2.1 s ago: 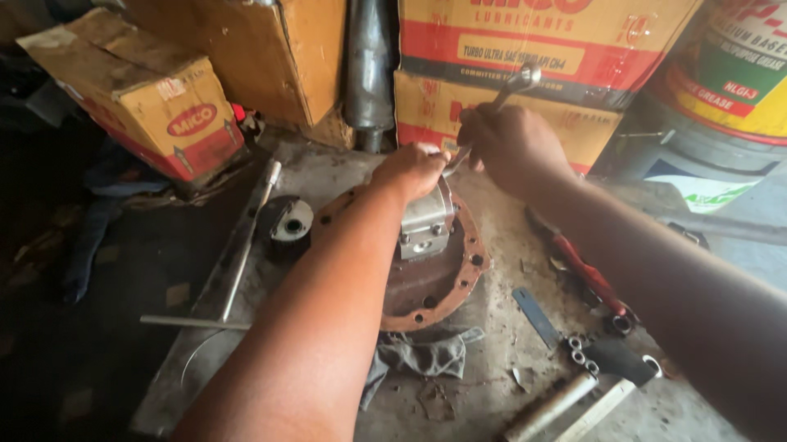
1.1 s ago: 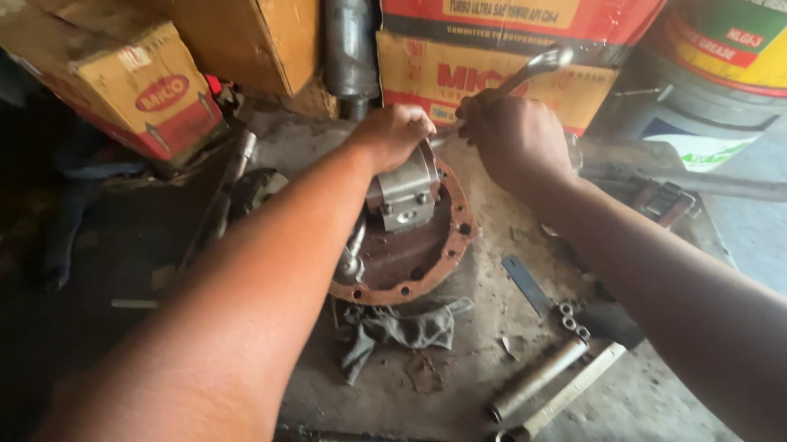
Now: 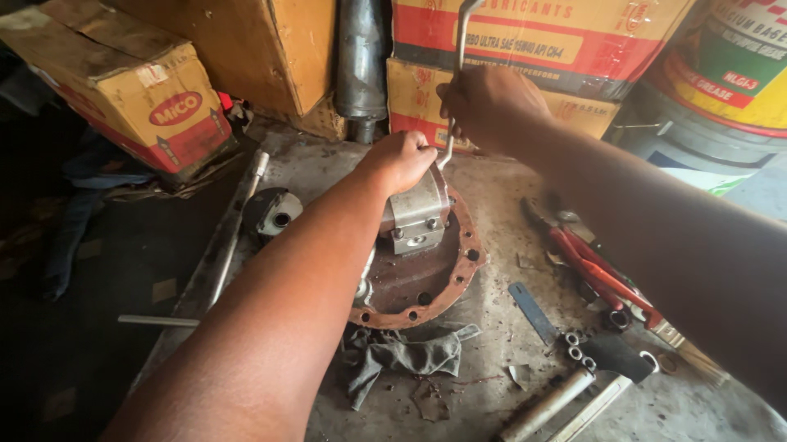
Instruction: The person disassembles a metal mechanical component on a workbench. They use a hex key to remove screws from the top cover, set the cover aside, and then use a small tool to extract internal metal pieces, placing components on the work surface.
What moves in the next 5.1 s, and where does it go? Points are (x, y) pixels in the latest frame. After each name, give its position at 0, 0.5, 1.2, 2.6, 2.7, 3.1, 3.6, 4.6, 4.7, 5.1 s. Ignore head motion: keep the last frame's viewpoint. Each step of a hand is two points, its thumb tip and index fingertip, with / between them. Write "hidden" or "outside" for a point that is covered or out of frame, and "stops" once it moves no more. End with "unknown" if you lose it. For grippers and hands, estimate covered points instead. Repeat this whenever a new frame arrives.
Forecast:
long offset ring spanner: (457, 76) (491, 119) (495, 99) (509, 187) (509, 201) (513, 147) (463, 86) (488, 106) (487, 80) (471, 75)
right hand: (444, 89)/(452, 116) (461, 135)/(458, 136) (479, 106)/(476, 139) (474, 176)/(467, 167) (477, 190)/(471, 176) (500, 154)/(490, 150) (449, 86)/(454, 115) (462, 135)/(470, 137) (472, 95)/(471, 118) (460, 80)/(462, 110)

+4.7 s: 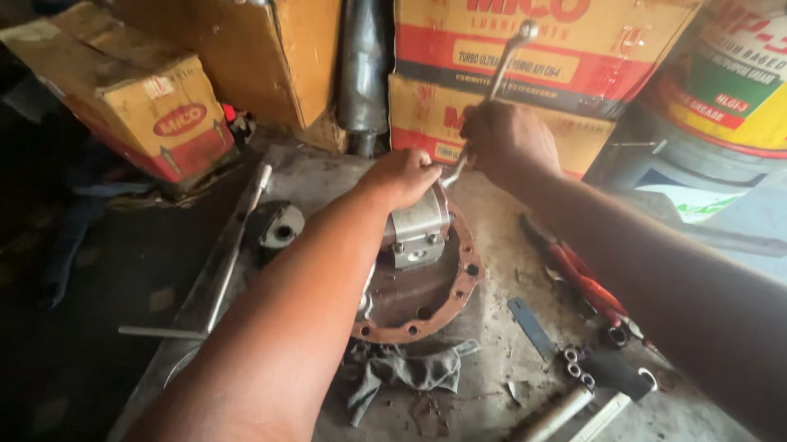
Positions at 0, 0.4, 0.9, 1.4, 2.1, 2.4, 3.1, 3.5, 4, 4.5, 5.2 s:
long offset ring spanner: (487, 102) (471, 97) (468, 97) (465, 107) (465, 113) (486, 160) (524, 218) (502, 171) (460, 112) (511, 200) (531, 167)
right hand: (473, 116)/(471, 137) (461, 101)/(462, 129) (453, 112)/(455, 132) (451, 118)/(455, 144) (454, 140)/(450, 136) (471, 169)/(463, 170) (494, 207)/(490, 183) (489, 175)/(476, 174) (444, 126)/(461, 151) (481, 196)/(470, 191) (511, 170)/(495, 172)

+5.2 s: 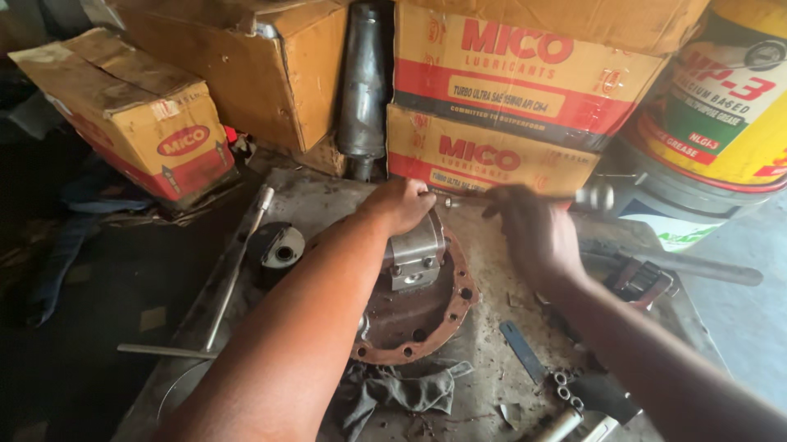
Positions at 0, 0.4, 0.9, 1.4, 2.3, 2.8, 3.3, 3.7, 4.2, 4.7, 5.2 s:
long offset ring spanner: (523, 199) (488, 144) (463, 133) (464, 140) (516, 283) (538, 310) stops
metal pump assembly on round flange: (405, 280) (407, 281) (407, 281) (407, 281) (407, 283) (408, 283) (392, 284) (401, 286) (404, 289) (419, 284) (422, 277)
left hand: (432, 197)/(423, 200) (432, 198)/(424, 203) (435, 198)/(424, 204) (433, 197)/(426, 204) (442, 206)/(427, 207) (426, 182)/(415, 184) (366, 197)/(376, 208) (396, 204)/(405, 211) (448, 210)/(421, 197) (384, 214)/(365, 201) (381, 215)/(352, 215)
right hand: (504, 200)/(490, 200) (472, 157)/(467, 174) (448, 141)/(450, 159) (457, 173)/(451, 163) (520, 297)/(496, 270) (474, 284)/(477, 262) (471, 315)/(488, 285) (482, 273)/(489, 262) (432, 294)/(424, 275) (483, 281)/(473, 277) (485, 238)/(486, 230)

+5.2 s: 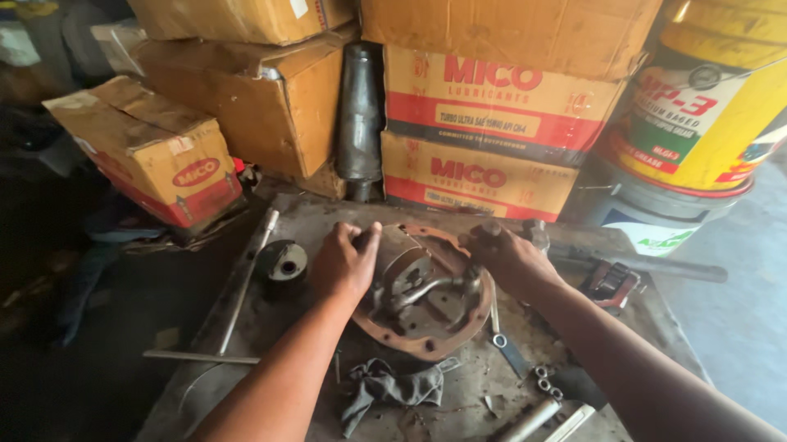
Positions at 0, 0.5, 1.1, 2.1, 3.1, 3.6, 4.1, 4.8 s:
grey cloth rag: (393, 386) (393, 386) (393, 386) (393, 386) (393, 386) (398, 376) (538, 311) (486, 260)
small metal bushing: (589, 361) (589, 361) (589, 361) (598, 347) (460, 249) (458, 239) (467, 242) (475, 225)
left hand: (376, 231)/(352, 233) (378, 232)/(355, 248) (453, 238)/(435, 240) (431, 237)/(415, 239) (450, 220)/(459, 231) (462, 235)/(460, 242) (462, 227)/(469, 238) (466, 230)/(473, 232)
right hand: (469, 248)/(471, 242) (556, 237)/(544, 228) (596, 308)/(589, 309) (585, 352)/(584, 339) (475, 259)/(487, 257) (415, 391)/(411, 366) (526, 260)/(512, 265) (486, 251)/(484, 234)

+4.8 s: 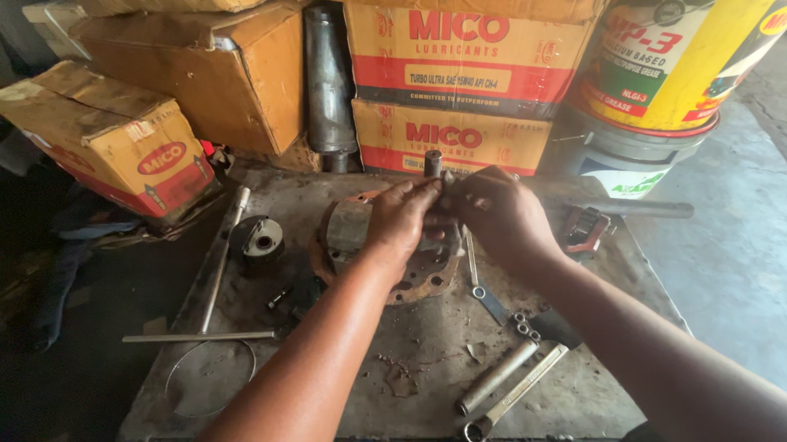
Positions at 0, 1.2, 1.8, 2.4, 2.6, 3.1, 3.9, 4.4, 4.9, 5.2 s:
grey cloth rag: (455, 215) (443, 246) (484, 238) (466, 242) (470, 260) (467, 253) (472, 252) (471, 259) (469, 257) (450, 264)
small metal bushing: (443, 182) (426, 184) (437, 184) (437, 175) (434, 183) (447, 181) (443, 179) (442, 182) (443, 181) (432, 185)
left hand: (434, 187)/(442, 189) (422, 172)/(426, 183) (439, 177)/(442, 190) (438, 177)/(445, 181) (432, 179)/(436, 181) (442, 184)/(443, 188) (440, 176)/(445, 184) (441, 178)/(440, 183) (441, 179)/(439, 186) (430, 179)/(430, 191)
right hand: (454, 206)/(452, 189) (442, 207)/(435, 202) (480, 173)/(471, 178) (454, 191)/(457, 185) (448, 199)/(446, 193) (461, 193)/(465, 183) (461, 186)/(458, 188) (461, 201)/(458, 187) (461, 199)/(461, 194) (448, 213)/(440, 192)

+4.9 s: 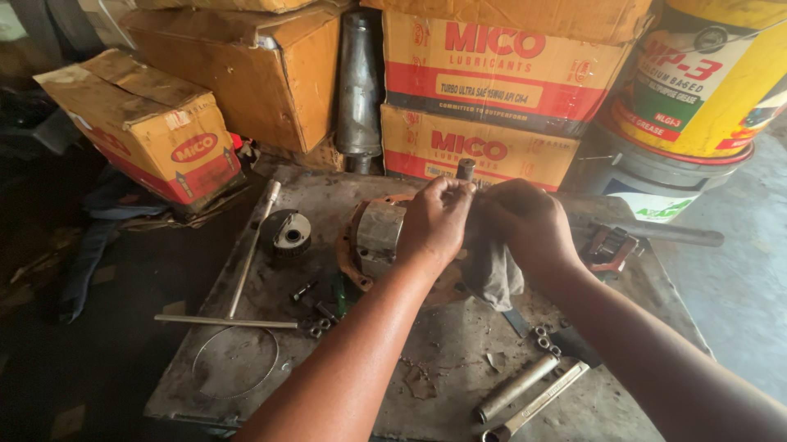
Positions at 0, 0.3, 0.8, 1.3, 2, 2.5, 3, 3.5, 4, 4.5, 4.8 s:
grey cloth rag: (493, 264) (476, 269) (488, 263) (487, 258) (499, 265) (464, 193) (482, 216) (284, 104) (445, 244) (442, 254) (455, 223)
small metal bushing: (472, 188) (460, 190) hidden hidden hidden (473, 182) (482, 194) (491, 204) (476, 176) (455, 167) (443, 161)
left hand: (470, 185)/(466, 193) (459, 185)/(457, 196) (478, 192)/(469, 190) (473, 190)/(466, 191) (458, 160)/(459, 170) (387, 126)/(388, 127) (476, 162)/(466, 180) (226, 73)/(250, 76) (470, 152)/(473, 180) (479, 170)/(486, 188) (440, 145)/(446, 158)
right hand: (489, 206)/(488, 201) (477, 218)/(469, 198) (493, 195)/(492, 193) (499, 194)/(488, 192) (486, 196)/(473, 195) (481, 196)/(482, 184) (483, 195)/(485, 178) (495, 203)/(496, 196) (482, 195)/(518, 110) (473, 204)/(505, 124) (503, 183)/(487, 176)

